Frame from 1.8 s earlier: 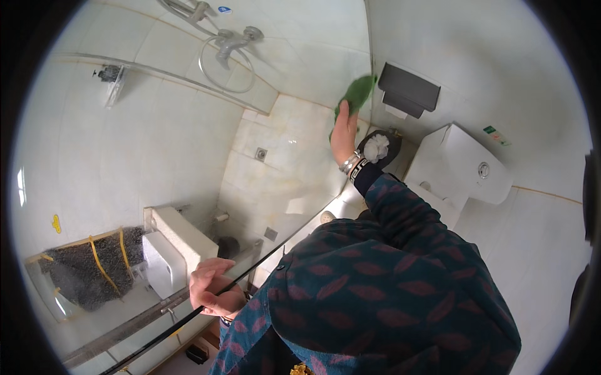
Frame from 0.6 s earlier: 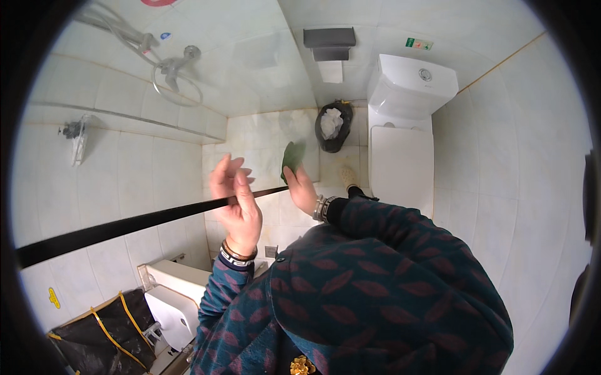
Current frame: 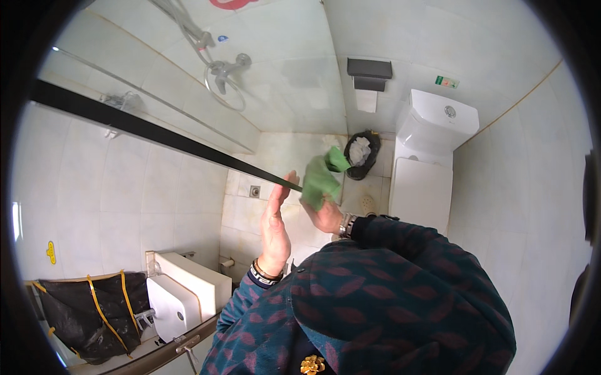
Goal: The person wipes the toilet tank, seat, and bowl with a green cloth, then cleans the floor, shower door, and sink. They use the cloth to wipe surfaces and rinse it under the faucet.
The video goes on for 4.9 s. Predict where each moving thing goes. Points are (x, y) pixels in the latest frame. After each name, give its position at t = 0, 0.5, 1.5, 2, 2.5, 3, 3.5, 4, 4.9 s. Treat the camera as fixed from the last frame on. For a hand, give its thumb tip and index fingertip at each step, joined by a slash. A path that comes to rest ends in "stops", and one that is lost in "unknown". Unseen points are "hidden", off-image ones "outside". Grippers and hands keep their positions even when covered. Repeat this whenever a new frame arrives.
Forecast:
green cloth: (322, 178) (225, 73) (312, 107) (387, 61) (362, 69) (372, 80) (416, 97) (460, 124) (449, 116)
left hand: (273, 221)/(283, 178) (256, 216)/(276, 180) (317, 209)/(316, 206) (314, 212)/(321, 216) (329, 200)/(337, 204) (355, 169)/(361, 171) (357, 165)/(362, 168) (387, 132)/(387, 132) unknown
right hand: (304, 199)/(300, 188) (211, 167)/(202, 118) (306, 139)/(299, 117) (371, 70)/(374, 64) (363, 80)/(360, 77) (380, 80)/(378, 78) (411, 110)/(412, 103) (463, 135)/(465, 126) (443, 128)/(446, 122)

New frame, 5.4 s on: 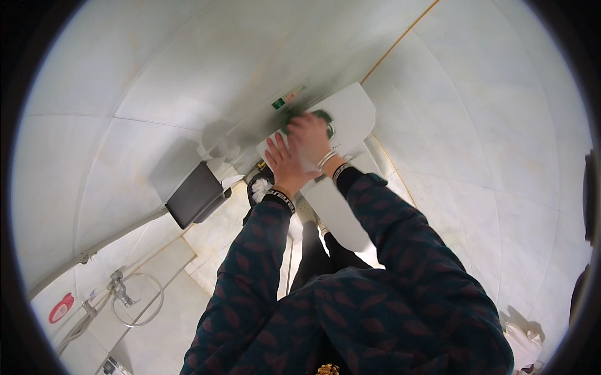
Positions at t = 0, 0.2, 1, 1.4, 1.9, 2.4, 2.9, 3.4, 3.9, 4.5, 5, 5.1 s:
green cloth: (315, 120) (307, 106) (362, 96) (292, 126) (353, 118) (329, 189) (353, 156) (319, 181) (298, 195) (310, 186) (368, 165) (355, 182)
left hand: (318, 173)/(287, 136) (317, 173)/(286, 135) (317, 173)/(285, 135) (317, 174)/(286, 137) (317, 170)/(286, 134) (320, 156)/(315, 126) stops
right hand: (295, 136)/(290, 127) (314, 117)/(306, 110) (362, 100)/(365, 90) (300, 133)/(295, 126) (347, 140)/(355, 128) (340, 176)/(339, 177) (335, 158)/(339, 153) (323, 173)/(322, 170) (303, 204)/(300, 201) (309, 198)/(307, 193) (363, 182)/(366, 169) (352, 196)/(356, 183)

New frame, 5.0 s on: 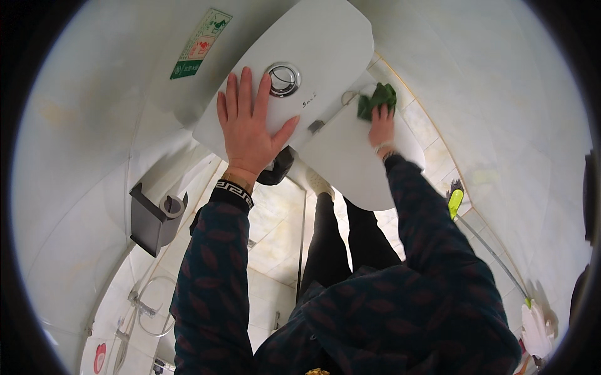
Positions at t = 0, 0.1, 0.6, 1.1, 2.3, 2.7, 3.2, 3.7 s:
green cloth: (377, 100) (363, 124) (365, 73) (306, 136) (312, 136) (353, 121) (411, 148) (351, 188)
right hand: (374, 122)/(376, 106) (362, 142)/(365, 126) (348, 87)/(354, 79) (283, 146)/(281, 141) (323, 158)/(310, 148) (364, 140)/(355, 126) (389, 159)/(407, 149) (363, 201)/(353, 194)

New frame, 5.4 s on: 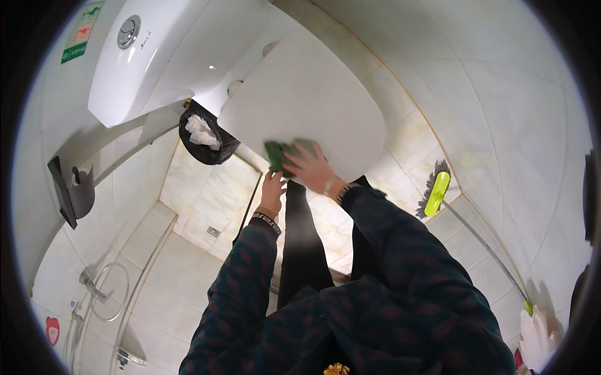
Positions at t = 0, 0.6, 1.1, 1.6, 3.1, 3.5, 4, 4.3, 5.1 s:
green cloth: (285, 154) (251, 130) (262, 136) (265, 97) (385, 151) (360, 81) (340, 74) (320, 58) (245, 82)
white toilet lid: (305, 105) (305, 105) (305, 105) (305, 105) (307, 119) (264, 114) (181, 64) (175, 60) (171, 65)
left hand: (281, 173)/(275, 167) (283, 186)/(278, 181) (286, 187)/(288, 183) (288, 174)/(290, 168) (292, 182)/(290, 178) (184, 200)/(196, 173) (111, 122)/(97, 104) (109, 117)/(98, 101) (138, 135)/(114, 129)
right hand: (301, 173)/(284, 165) (270, 148)/(257, 139) (269, 156)/(265, 151) (281, 117)/(271, 105) (378, 155)/(395, 146) (368, 105)/(374, 72) (342, 69)/(346, 55) (321, 53)/(333, 45) (261, 103)/(250, 82)

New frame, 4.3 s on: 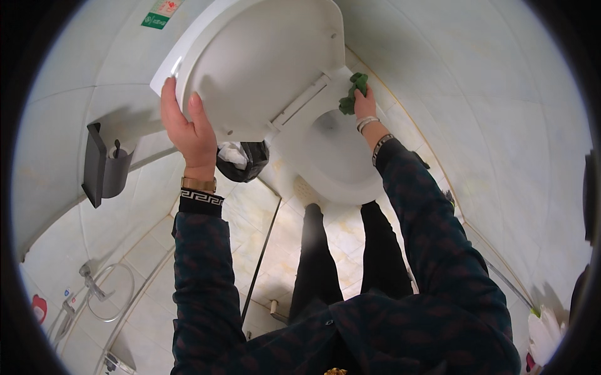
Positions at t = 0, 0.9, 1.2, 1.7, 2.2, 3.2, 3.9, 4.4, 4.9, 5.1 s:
green cloth: (353, 93) (289, 105) (310, 108) (281, 138) (378, 170) (327, 190) (382, 146) (369, 128) (374, 116) (395, 172)
white toilet lid: (263, 66) (251, 70) (251, 84) stops
left hand: (193, 93)/(175, 77) (207, 124)/(175, 113) (253, 161)/(227, 155) (261, 181)/(241, 174) (284, 187)/(266, 176) (296, 187)/(290, 164) (309, 188)/(302, 167) (326, 197)/(328, 175) (350, 213)/(356, 194) (353, 223)/(359, 195)
right hand: (355, 89)/(364, 82) (300, 126)/(294, 105) (313, 133)/(306, 118) (300, 152)/(288, 143) (385, 181)/(377, 176) (341, 202)/(331, 196) (383, 166)/(377, 155) (374, 142)/(368, 128) (379, 133)/(376, 116) (399, 182)/(404, 165)

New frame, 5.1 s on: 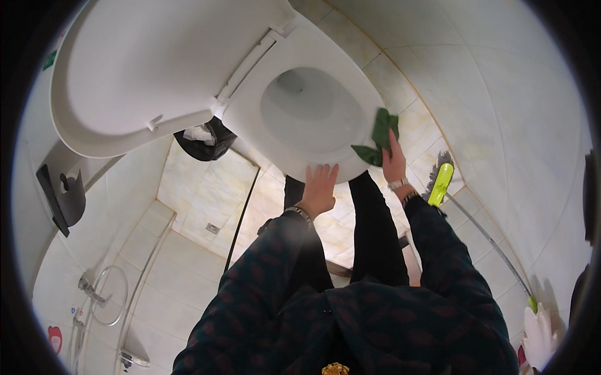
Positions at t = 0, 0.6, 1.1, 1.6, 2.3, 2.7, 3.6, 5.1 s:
green cloth: (379, 136) (360, 134) (291, 133) (289, 135) (320, 149) (320, 153) (252, 99) (300, 44)
white toilet seat: (305, 107) (236, 93) (158, 81) (154, 81) (159, 77) (161, 78) (153, 85) (153, 85)
left hand: (331, 197)/(336, 165) (191, 198)/(148, 172) (110, 144)/(59, 169) (131, 143)/(104, 143) (173, 121)/(158, 112) (188, 118)/(178, 113) (211, 130)/(207, 135) (248, 144)/(242, 148)
right hand: (385, 147)/(390, 128) (363, 154)/(357, 137) (292, 150)/(294, 132) (300, 148)/(294, 138) (321, 155)/(321, 153) (318, 154)/(316, 150) (260, 130)/(246, 110) (297, 46)/(297, 26)

